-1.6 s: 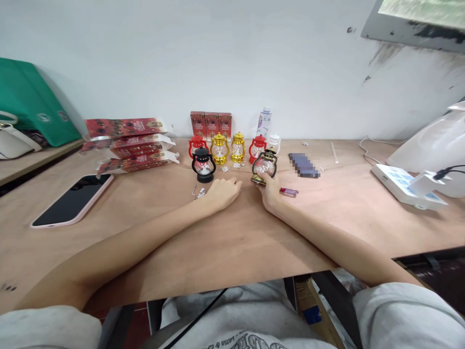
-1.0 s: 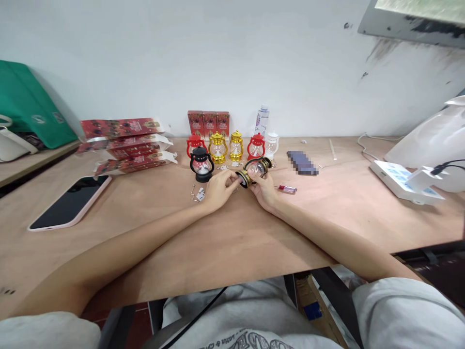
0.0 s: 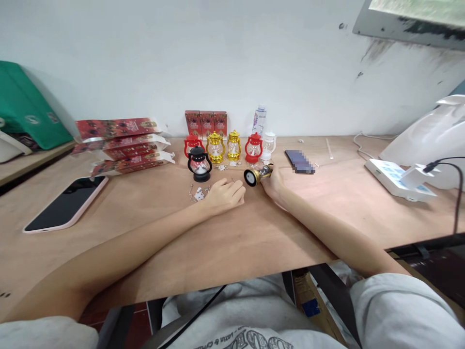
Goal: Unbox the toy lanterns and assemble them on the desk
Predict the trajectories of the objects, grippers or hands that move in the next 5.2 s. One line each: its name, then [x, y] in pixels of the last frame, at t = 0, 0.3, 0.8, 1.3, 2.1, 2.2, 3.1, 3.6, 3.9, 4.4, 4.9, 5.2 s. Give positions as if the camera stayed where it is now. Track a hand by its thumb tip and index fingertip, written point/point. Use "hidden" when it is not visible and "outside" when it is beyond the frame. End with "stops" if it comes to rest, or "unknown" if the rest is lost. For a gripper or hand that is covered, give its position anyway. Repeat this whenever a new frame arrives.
bronze toy lantern: [258, 174] [259, 174] [251, 179] [238, 205] [218, 201] [218, 200] [217, 196] [216, 192] [216, 190] [217, 188] [214, 186] [219, 194]
red-handled screwdriver: [282, 190] [282, 190] [282, 190] [282, 190] [248, 198] [244, 204] [243, 205] [242, 204] [242, 202] [242, 199] [243, 197] [241, 201]
small white battery cover: [250, 177] [253, 176] [248, 180] [246, 213] [222, 202] [222, 201] [222, 196] [222, 192] [222, 188] [222, 185] [219, 183] [225, 193]
left hand: [239, 191]/[237, 194] [230, 186]/[231, 188] [244, 190]/[238, 174] [237, 203]/[245, 196] [225, 207]/[217, 193] [226, 206]/[217, 193] [224, 201]/[214, 192] [220, 199]/[212, 189] [220, 198]/[212, 188] [222, 194]/[211, 186] [218, 193]/[209, 184] [222, 200]/[215, 190]
right hand: [268, 163]/[267, 166] [269, 165]/[269, 166] [258, 165]/[258, 169] [260, 174]/[271, 177] [241, 197]/[243, 203] [237, 205]/[241, 212] [235, 204]/[242, 212] [235, 201]/[240, 209] [235, 198]/[240, 206] [235, 195]/[240, 204] [236, 194]/[238, 202] [230, 200]/[228, 200]

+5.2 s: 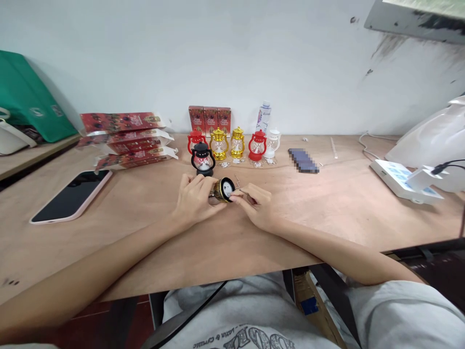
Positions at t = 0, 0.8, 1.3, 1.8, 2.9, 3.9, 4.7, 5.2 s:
bronze toy lantern: [222, 190] [225, 197] [225, 196] [217, 186] [220, 190] [219, 189] [218, 187] [223, 175]
red-handled screwdriver: [246, 198] [247, 220] [244, 218] [241, 188] [232, 206] [233, 200] [239, 184] [248, 175]
left hand: [225, 197]/[218, 186] [231, 202]/[223, 193] [230, 202]/[222, 192] [220, 192]/[213, 180] [223, 192]/[218, 185] [224, 193]/[217, 183] [221, 189]/[215, 181] [218, 181]/[221, 171]
right hand: [233, 197]/[231, 196] [236, 202]/[233, 203] [238, 200]/[236, 200] [236, 178]/[238, 181] [228, 190]/[227, 192] [230, 188]/[228, 188] [236, 180]/[238, 182] [243, 174]/[243, 176]

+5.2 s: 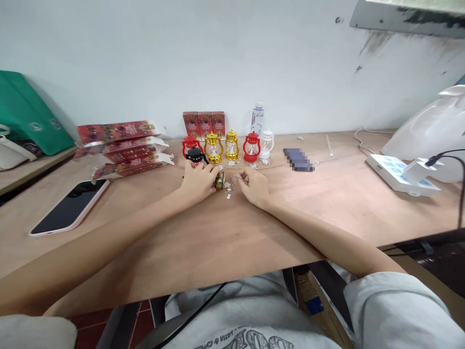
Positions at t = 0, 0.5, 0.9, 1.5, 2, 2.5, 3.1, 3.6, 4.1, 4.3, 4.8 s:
bronze toy lantern: [218, 178] [224, 180] [230, 162] [226, 172] [224, 172] [222, 172] [221, 163] stops
red-handled screwdriver: [242, 177] [242, 178] [239, 189] [236, 192] [234, 191] [234, 188] [264, 176] [270, 181] stops
red cardboard lantern box: [218, 123] [218, 123] [218, 123] [218, 123] [218, 123] [218, 123] [218, 123] [218, 123] [218, 123] [218, 123] [217, 94]
left hand: [213, 184]/[215, 175] [220, 171]/[223, 174] [229, 153]/[231, 157] [226, 165]/[229, 169] [219, 172]/[227, 172] [230, 176]/[234, 170] [197, 127]/[189, 115] [156, 141]/[153, 127] [171, 179]/[173, 167] stops
right hand: [238, 176]/[238, 178] [239, 178]/[237, 178] [234, 190]/[231, 189] [229, 194]/[228, 193] [228, 185]/[229, 185] [231, 181]/[229, 182] [267, 181]/[262, 180] [273, 176]/[271, 167] [224, 111]/[216, 95] [218, 122]/[215, 104] [218, 104]/[226, 85]

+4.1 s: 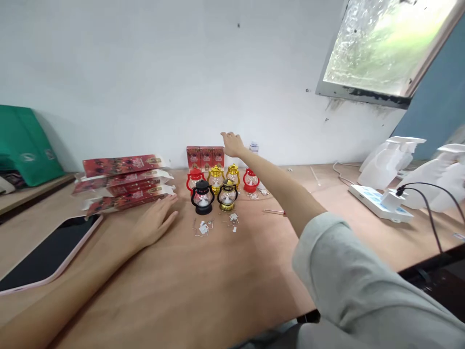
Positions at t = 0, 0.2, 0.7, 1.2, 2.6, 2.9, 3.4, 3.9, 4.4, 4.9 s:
red cardboard lantern box: [219, 157] [219, 157] [223, 134] [224, 232] [219, 230] [220, 232] [215, 227] [219, 229] [216, 214] [206, 212]
black toy lantern: hidden hidden hidden hidden hidden hidden hidden hidden [254, 202] [267, 203]
thin wire lantern handle: hidden hidden hidden hidden hidden hidden hidden hidden [267, 194] [277, 186]
left hand: [178, 212]/[178, 198] [179, 213]/[180, 201] [178, 213]/[179, 200] [209, 229]/[204, 213] [209, 229]/[199, 215] [207, 228]/[199, 216] [198, 218]/[196, 215] [205, 231]/[195, 218] [202, 226]/[189, 214] [193, 222]/[180, 208]
right hand: [228, 147]/[222, 135] [221, 155]/[219, 141] [223, 142]/[231, 127] [244, 237]/[246, 214] [246, 235]/[244, 215] [254, 235]/[246, 213] [256, 231]/[250, 229] [246, 226]/[242, 226] [265, 198]/[264, 200] [274, 184]/[274, 185]

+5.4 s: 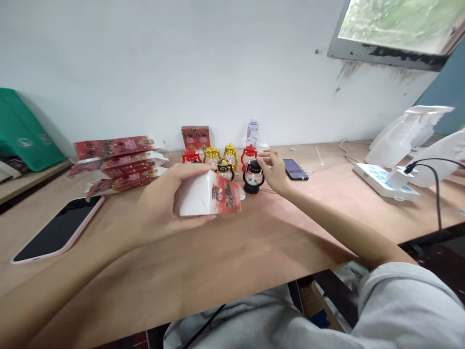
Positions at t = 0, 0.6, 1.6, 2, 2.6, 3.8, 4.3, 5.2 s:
red cardboard lantern box: [211, 194] [241, 176] [252, 177] [255, 168] [246, 181] [235, 195] [234, 192] [245, 179]
left hand: [212, 210]/[212, 168] [250, 191]/[240, 166] [254, 190]/[231, 178] [247, 178]/[226, 169] [222, 182]/[231, 166] unknown
right hand: [258, 157]/[258, 156] [238, 198]/[254, 172] [257, 186]/[269, 168] [259, 182]/[275, 164] [258, 190]/[263, 171] [247, 202]/[245, 173] [254, 229]/[251, 183] [241, 201]/[243, 193]

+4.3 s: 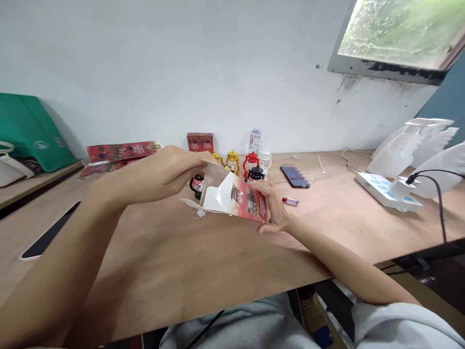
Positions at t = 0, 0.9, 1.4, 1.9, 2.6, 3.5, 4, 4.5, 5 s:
red cardboard lantern box: [236, 197] [246, 185] [214, 166] [195, 157] [171, 146] stops
black toy lantern: [256, 174] [256, 174] [256, 174] [256, 174] [263, 181] [258, 188] [245, 200] stops
thin wire lantern handle: hidden hidden hidden hidden hidden [249, 172] [243, 180] stops
right hand: [254, 234]/[252, 188] [243, 206]/[244, 198] [244, 206]/[243, 194] [263, 184]/[274, 170] [253, 189]/[258, 179] [243, 199]/[249, 185] [235, 218]/[236, 198] [237, 217]/[237, 203] [235, 220]/[234, 202]

